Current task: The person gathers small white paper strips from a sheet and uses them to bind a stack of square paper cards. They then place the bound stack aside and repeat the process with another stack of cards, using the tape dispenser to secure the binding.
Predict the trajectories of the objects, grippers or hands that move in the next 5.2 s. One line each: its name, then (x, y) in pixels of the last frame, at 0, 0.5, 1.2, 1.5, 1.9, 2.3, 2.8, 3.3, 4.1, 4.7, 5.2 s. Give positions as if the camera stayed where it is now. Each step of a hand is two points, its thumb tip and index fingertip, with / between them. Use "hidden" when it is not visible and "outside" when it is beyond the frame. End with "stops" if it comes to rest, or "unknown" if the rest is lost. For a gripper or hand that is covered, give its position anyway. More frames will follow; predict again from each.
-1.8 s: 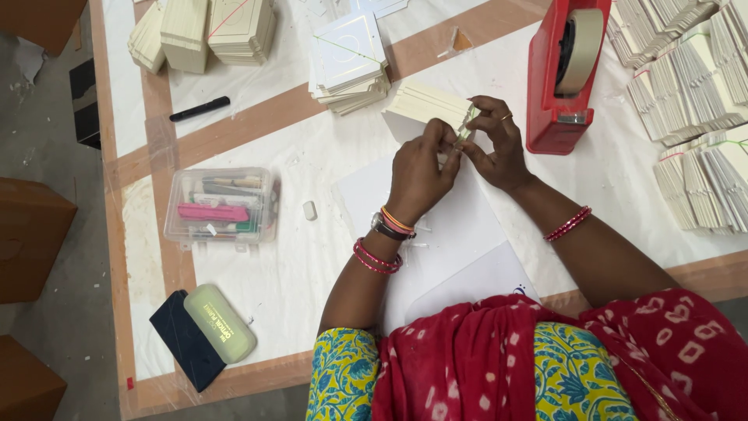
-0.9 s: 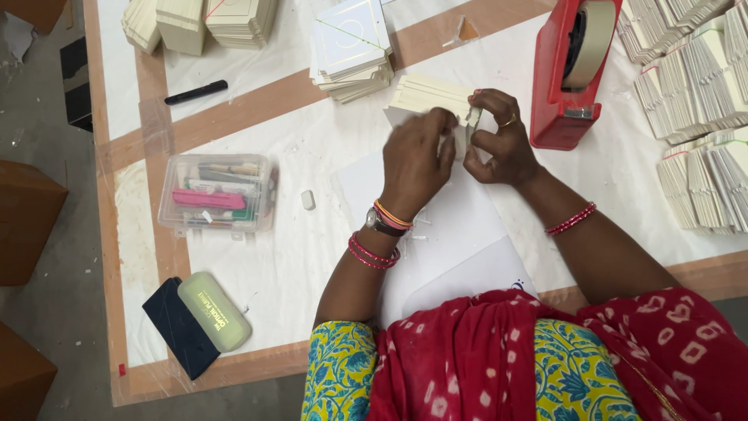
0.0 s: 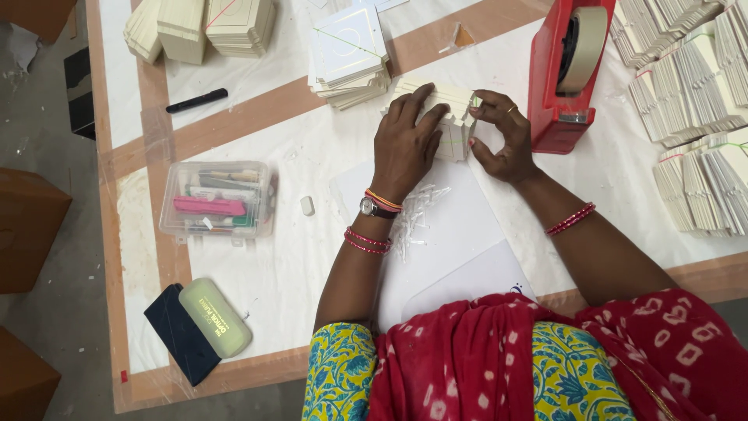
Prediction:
thin stack of cream square cards: hidden hidden hidden hidden hidden hidden hidden hidden (381, 118) (342, 167) (364, 202)
left hand: (438, 135)/(444, 106) (436, 136)/(443, 108) (438, 136)/(446, 117) (440, 136)/(445, 121) (433, 137)/(439, 116) (429, 134)/(434, 123) (423, 133)/(429, 124) (428, 134)/(436, 122) (362, 125)/(353, 108) (331, 153)/(320, 137) (389, 148)/(363, 102)

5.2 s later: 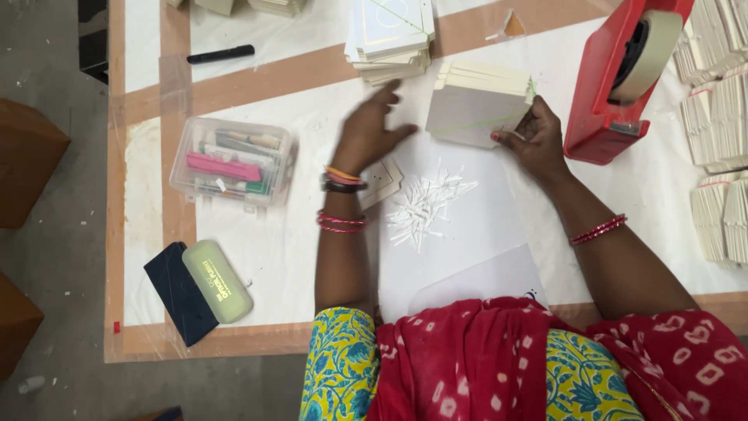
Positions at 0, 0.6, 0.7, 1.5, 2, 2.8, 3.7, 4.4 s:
thick card stack with green rubber band: (479, 103) (411, 41) (396, 3) (378, 11) stops
thin stack of cream square cards: (381, 181) (381, 181) (381, 181) (379, 174) (372, 165) (361, 168) (478, 172) (506, 214)
left hand: (416, 130)/(397, 79) (395, 48)/(378, 49) (368, 4)/(368, 14) (380, 188)/(360, 112) (372, 204)/(341, 121) (349, 179)/(328, 146) (453, 198)/(441, 163) (470, 227)/(461, 175)
right hand: (494, 134)/(507, 102) (521, 118)/(494, 113) (512, 121)/(492, 115) (501, 123)/(496, 113) (500, 116)/(494, 109) (501, 116)/(496, 107) (502, 183)/(505, 144) (538, 216)/(549, 184)

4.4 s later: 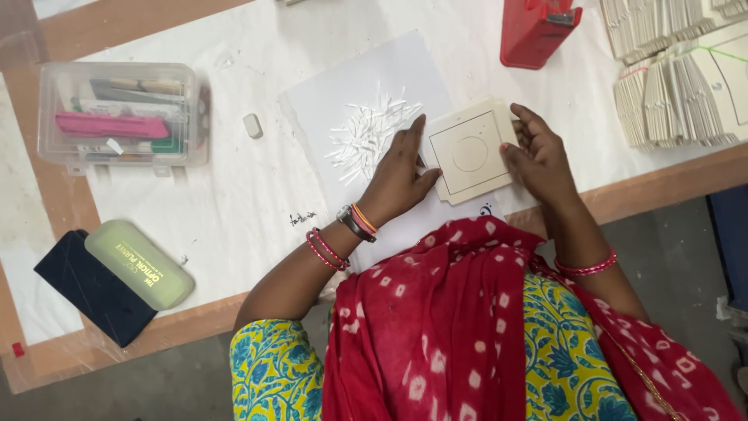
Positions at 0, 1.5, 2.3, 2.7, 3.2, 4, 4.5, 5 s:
thin stack of cream square cards: (471, 152) (458, 145) (458, 170) (458, 170) (469, 188) (499, 172) (493, 176) (497, 168)
left hand: (437, 173)/(419, 115) (460, 212)/(467, 160) (450, 214)/(413, 160) (428, 199)/(387, 145) (435, 195)/(428, 158) (451, 189)/(446, 148) (446, 186)/(446, 156) (445, 180)/(442, 151)
right hand: (502, 149)/(509, 112) (499, 167)/(505, 157) (483, 182)/(499, 129) (503, 165)/(499, 134) (499, 176)/(496, 154) (504, 178)/(538, 135) (505, 177)/(525, 139) (506, 172)/(534, 132)

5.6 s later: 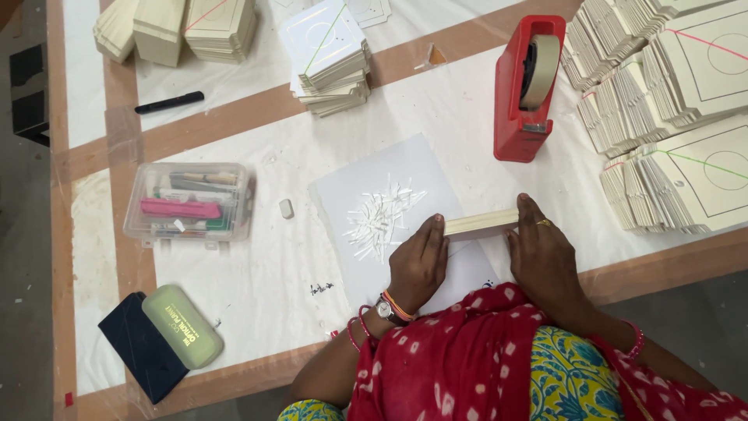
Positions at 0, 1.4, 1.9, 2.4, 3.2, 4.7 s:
thin stack of cream square cards: (480, 223) (482, 269) (485, 249) (495, 252) stops
red tape dispenser: (527, 88) (527, 88) (527, 88) (542, 87) (506, 111) (488, 135)
left hand: (446, 238)/(440, 212) (452, 256)/(449, 234) (447, 243)/(441, 218) (449, 242)/(443, 221) (428, 227)/(426, 213) (392, 244)/(379, 188)
right hand: (510, 235)/(524, 196) (521, 249)/(515, 227) (513, 227)/(516, 208) (505, 140)/(549, 111) (486, 165)/(511, 129) (487, 185)/(508, 126)

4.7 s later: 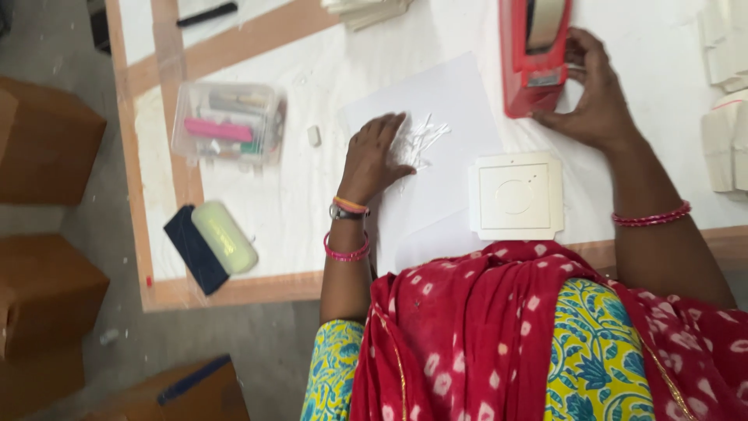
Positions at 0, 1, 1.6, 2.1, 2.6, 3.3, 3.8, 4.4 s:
red tape dispenser: (534, 49) (530, 37) (521, 33) (485, 40) (473, 69) stops
left hand: (414, 178)/(401, 115) (414, 143)/(406, 137) (405, 141)/(402, 139) (405, 138)/(404, 137) (435, 165)/(427, 146) (485, 245)/(493, 154) (488, 242)/(496, 155) (482, 238)/(486, 152)
right hand: (532, 115)/(570, 35) (531, 116)/(555, 49) (511, 116)/(529, 69) (490, 131)/(500, 93) (512, 168)/(520, 118) (537, 196)/(541, 149) (541, 183)/(544, 146) (543, 184)/(544, 151)

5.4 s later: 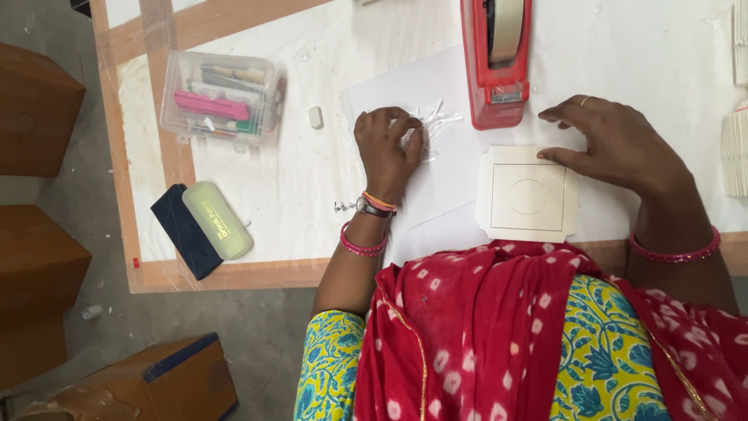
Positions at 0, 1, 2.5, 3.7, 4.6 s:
small white paper strip: hidden (466, 158) (470, 159) (480, 155) (483, 156)
left hand: (419, 131)/(418, 126) (463, 170)/(462, 166) (465, 164)/(461, 159) (474, 161)/(468, 158) (477, 161)/(477, 151)
right hand: (544, 155)/(548, 116) (480, 161)/(472, 155) (479, 170)/(477, 161) (488, 159)/(492, 155) (490, 162)/(491, 159)

